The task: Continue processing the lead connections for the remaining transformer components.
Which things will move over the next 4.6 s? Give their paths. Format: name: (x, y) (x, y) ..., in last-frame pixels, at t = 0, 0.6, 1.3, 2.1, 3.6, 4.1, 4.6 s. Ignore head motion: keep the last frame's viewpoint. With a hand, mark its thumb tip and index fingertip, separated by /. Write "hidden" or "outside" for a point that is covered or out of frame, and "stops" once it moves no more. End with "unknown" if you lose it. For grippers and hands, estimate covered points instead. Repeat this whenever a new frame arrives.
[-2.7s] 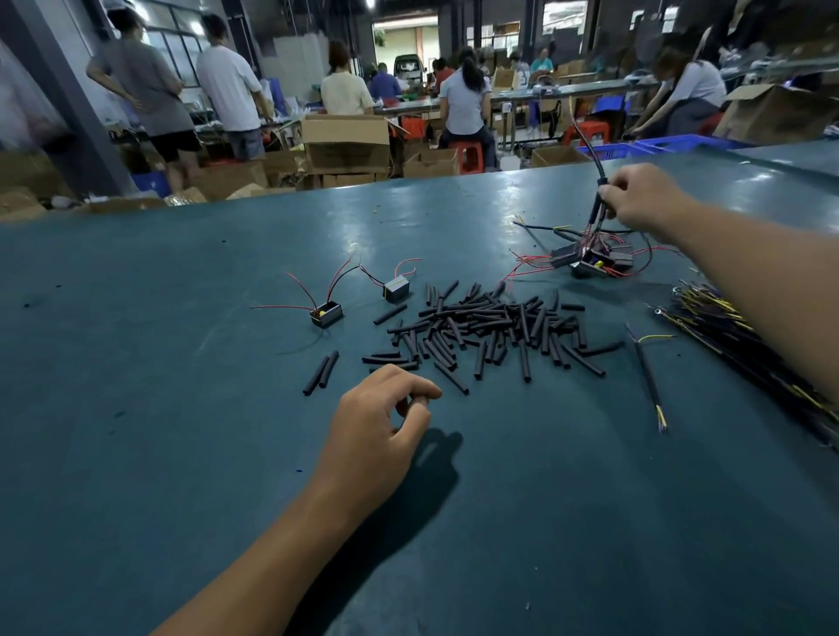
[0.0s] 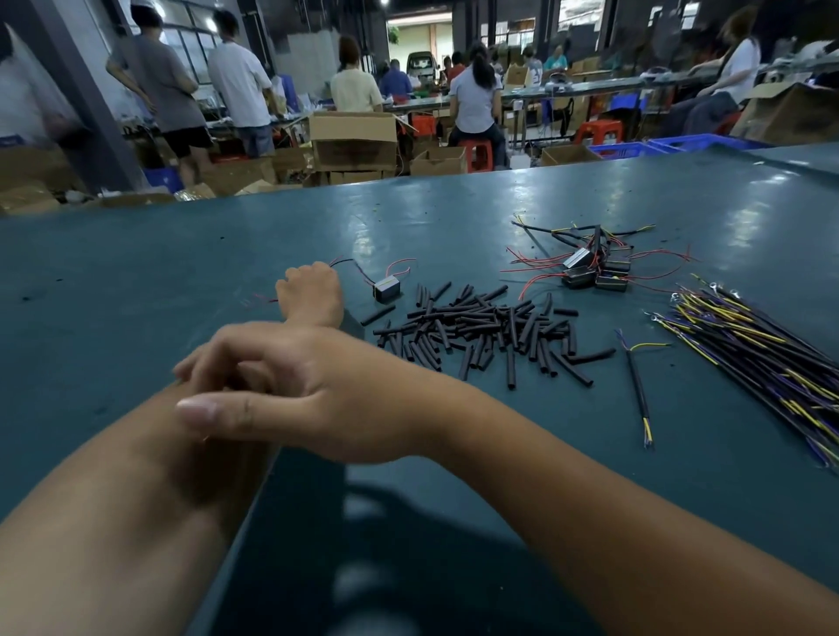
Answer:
small transformer with red leads: hidden (366, 172) (352, 384) (347, 434) hidden hidden hidden
small transformer with red leads: (387, 288) (425, 257) (490, 362) (501, 473) (464, 476) stops
left hand: (319, 285)/(313, 279) (384, 156)/(385, 175) (360, 329)/(389, 365) (397, 428)/(405, 426) (436, 424)/(443, 431) (447, 440)/(447, 435) (438, 438)/(439, 436)
right hand: (226, 394)/(222, 375) (400, 319)/(443, 259) (469, 378)/(493, 346) (463, 462)/(461, 433) (458, 404)/(439, 378) (459, 407)/(466, 404) (464, 411)/(473, 404)

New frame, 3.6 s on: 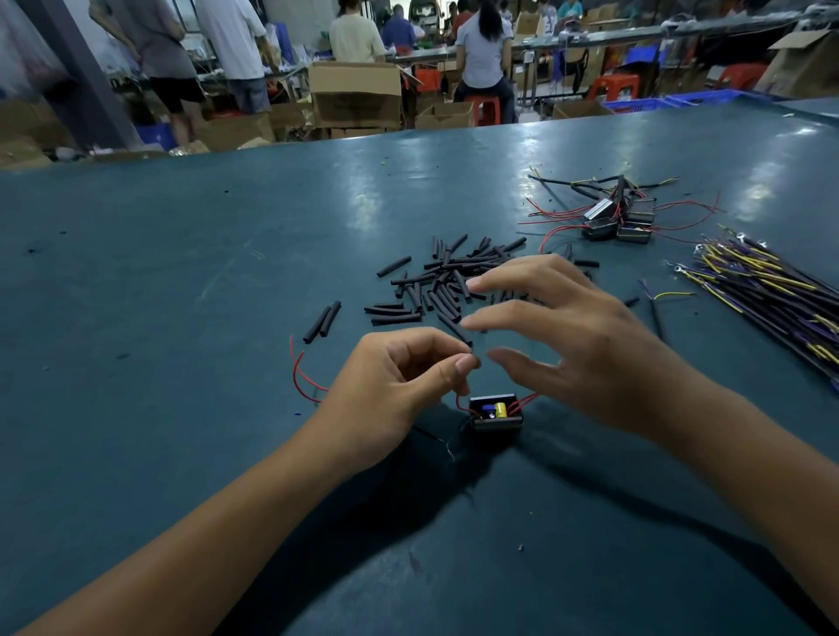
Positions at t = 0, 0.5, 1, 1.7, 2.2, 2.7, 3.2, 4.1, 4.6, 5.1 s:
small transformer with red leads: (494, 413) (497, 413) (495, 415) (495, 416) (495, 415) (490, 415) (490, 415) (487, 415) (478, 427) (478, 431)
left hand: (471, 360)/(475, 369) (481, 375)/(479, 372) (473, 373)/(472, 372) (472, 376)/(470, 377) (474, 375)/(471, 377) (474, 372)/(474, 377) (474, 374)/(471, 379) (468, 368)/(468, 372) (469, 372)/(469, 383) (477, 375)/(478, 385)
right hand: (492, 341)/(472, 316) (492, 345)/(498, 343) (497, 349)/(506, 343) (497, 361)/(508, 344) (484, 359)/(493, 351) (484, 366)/(496, 358) (512, 307)/(520, 313) (479, 363)/(486, 369) (489, 373)/(486, 373) (493, 380)/(491, 378)

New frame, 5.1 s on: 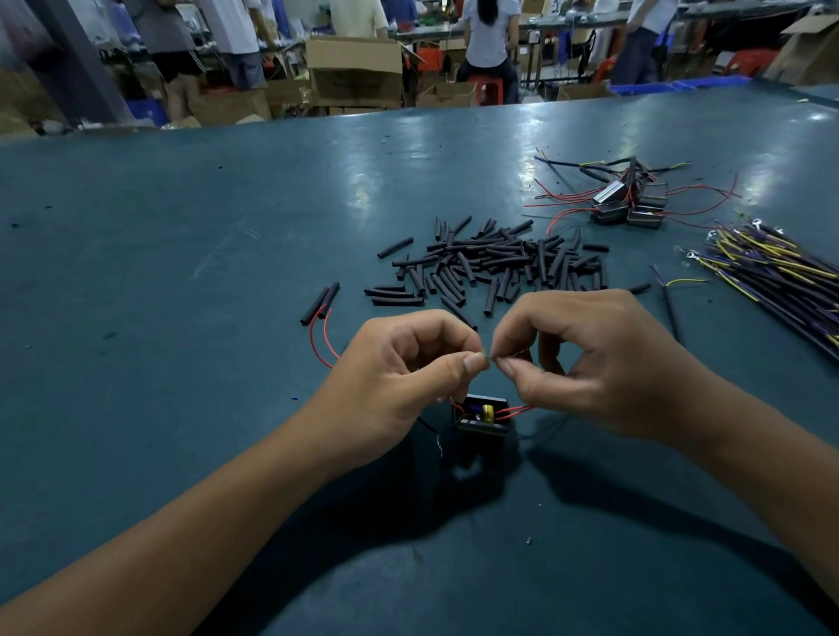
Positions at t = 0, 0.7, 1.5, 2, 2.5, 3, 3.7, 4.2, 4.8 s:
small transformer with red leads: (482, 416) (476, 413) (467, 415) (474, 412) (475, 409) (467, 411) (464, 417) (463, 419) (459, 426)
right hand: (501, 362)/(499, 361) (493, 355)/(511, 383) (499, 348)/(502, 358) (487, 366)/(508, 380) (496, 363)/(511, 373) (490, 371)/(503, 378) (491, 331)/(504, 372) (491, 356)/(505, 366) (499, 343)/(512, 349)

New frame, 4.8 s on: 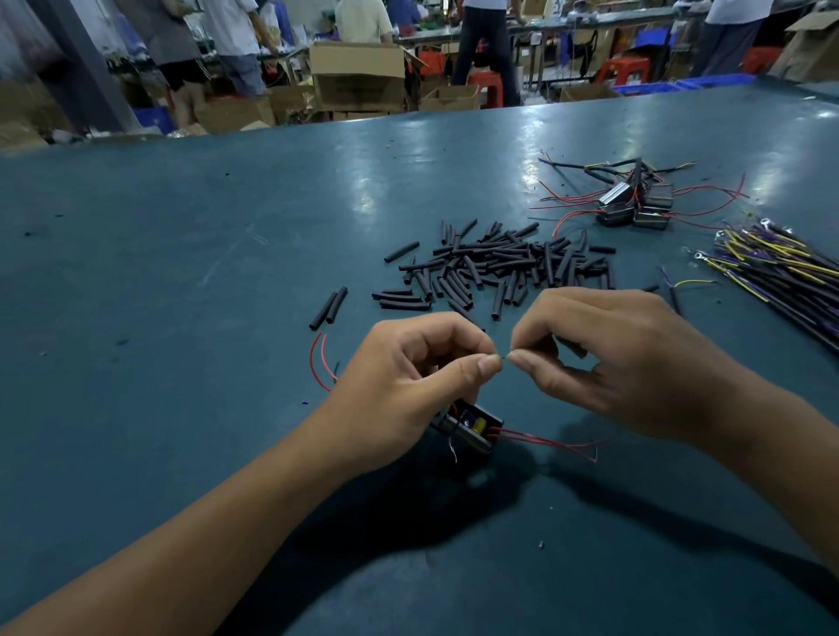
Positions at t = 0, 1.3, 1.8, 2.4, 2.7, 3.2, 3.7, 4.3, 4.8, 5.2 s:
small transformer with red leads: (473, 426) (469, 417) (468, 400) (497, 390) (497, 389) (498, 399) stops
left hand: (495, 361)/(489, 374) (488, 351)/(483, 365) (451, 306)/(466, 309) (468, 397)/(479, 365) (484, 403)/(490, 381) (495, 374)/(494, 376) (491, 375)/(490, 378) (497, 379)/(498, 379) (504, 376)/(500, 382) (430, 313)/(441, 303)
right hand: (512, 344)/(525, 349) (525, 328)/(538, 330) (478, 396)/(495, 362) (499, 407)/(497, 368) (497, 406)/(495, 368) (500, 372)/(499, 347) (508, 354)/(515, 362) (500, 365)/(513, 371) (514, 351)/(534, 360) (530, 340)/(543, 338)

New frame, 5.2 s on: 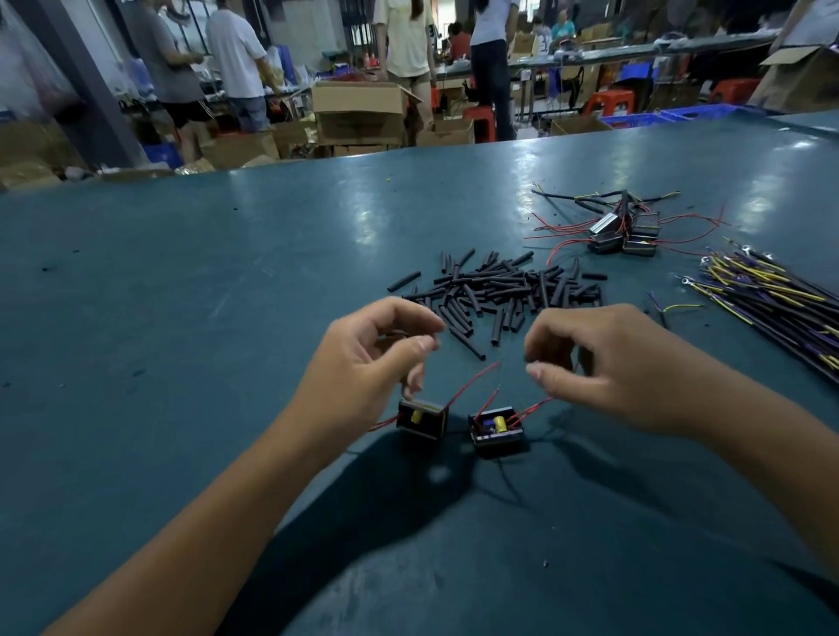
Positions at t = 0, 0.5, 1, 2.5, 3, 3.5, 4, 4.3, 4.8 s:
small transformer with red leads: (422, 420) (402, 402) (441, 427) (452, 418) (446, 416) (445, 420) hidden hidden hidden
small transformer with red leads: (497, 429) (494, 430) (493, 427) (496, 424) (483, 437) (483, 419) (506, 408) (509, 419) (499, 422)
black heat shrink tube: (604, 333) (604, 333) (604, 333) (604, 333) (604, 333) (604, 333) (599, 327) (597, 325) (576, 281)
left hand: (430, 348)/(440, 339) (457, 415)/(458, 393) (465, 368)/(461, 380) (484, 418)/(494, 394) (474, 350)/(478, 380) (465, 346)/(474, 370) (488, 400)/(499, 382) (498, 401)/(494, 402) (492, 384)/(489, 392)
right hand: (524, 371)/(536, 369) (509, 435)/(485, 388) (495, 442)/(482, 414) (501, 342)/(514, 356) (504, 336)/(510, 353) (491, 433)/(492, 413) (512, 411)/(502, 381) (599, 321)/(610, 321) (585, 286)/(577, 288)

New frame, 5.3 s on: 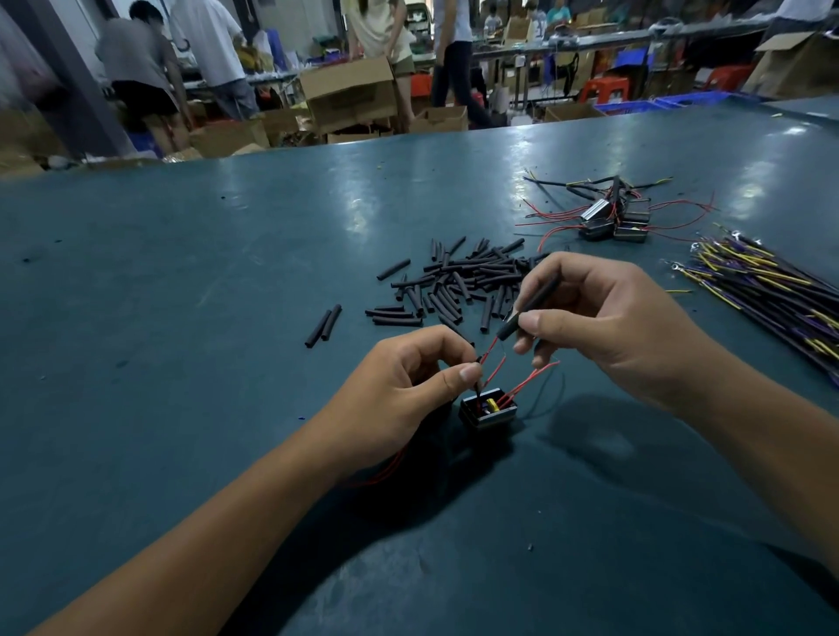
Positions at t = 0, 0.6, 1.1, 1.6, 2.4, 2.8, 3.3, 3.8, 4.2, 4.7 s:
small transformer with red leads: hidden hidden hidden hidden hidden hidden (429, 400) (420, 420) (425, 407) hidden
small transformer with red leads: (489, 409) (489, 411) (488, 412) (489, 414) (487, 419) (488, 407) (479, 414) (462, 431) (464, 416) (473, 426)
black heat shrink tube: (528, 307) (517, 323) (520, 321) (502, 338) (491, 362) (499, 363) (489, 371) (474, 390) (478, 388) (479, 380)
left hand: (477, 367)/(475, 378) (479, 368)/(476, 380) (476, 368)/(473, 380) (480, 382)/(478, 382) (497, 395)/(474, 376) (475, 396)/(460, 387) (435, 407)/(434, 387) (431, 407)/(429, 408) (474, 434)/(459, 401) (481, 405)/(469, 387)
right hand: (519, 322)/(523, 312) (506, 338)/(512, 327) (507, 336)/(516, 327) (489, 356)/(491, 348) (475, 392)/(487, 386) (484, 374)/(489, 371) (473, 388)/(476, 390) (461, 412)/(469, 413) (460, 413)/(480, 403) (493, 353)/(506, 362)

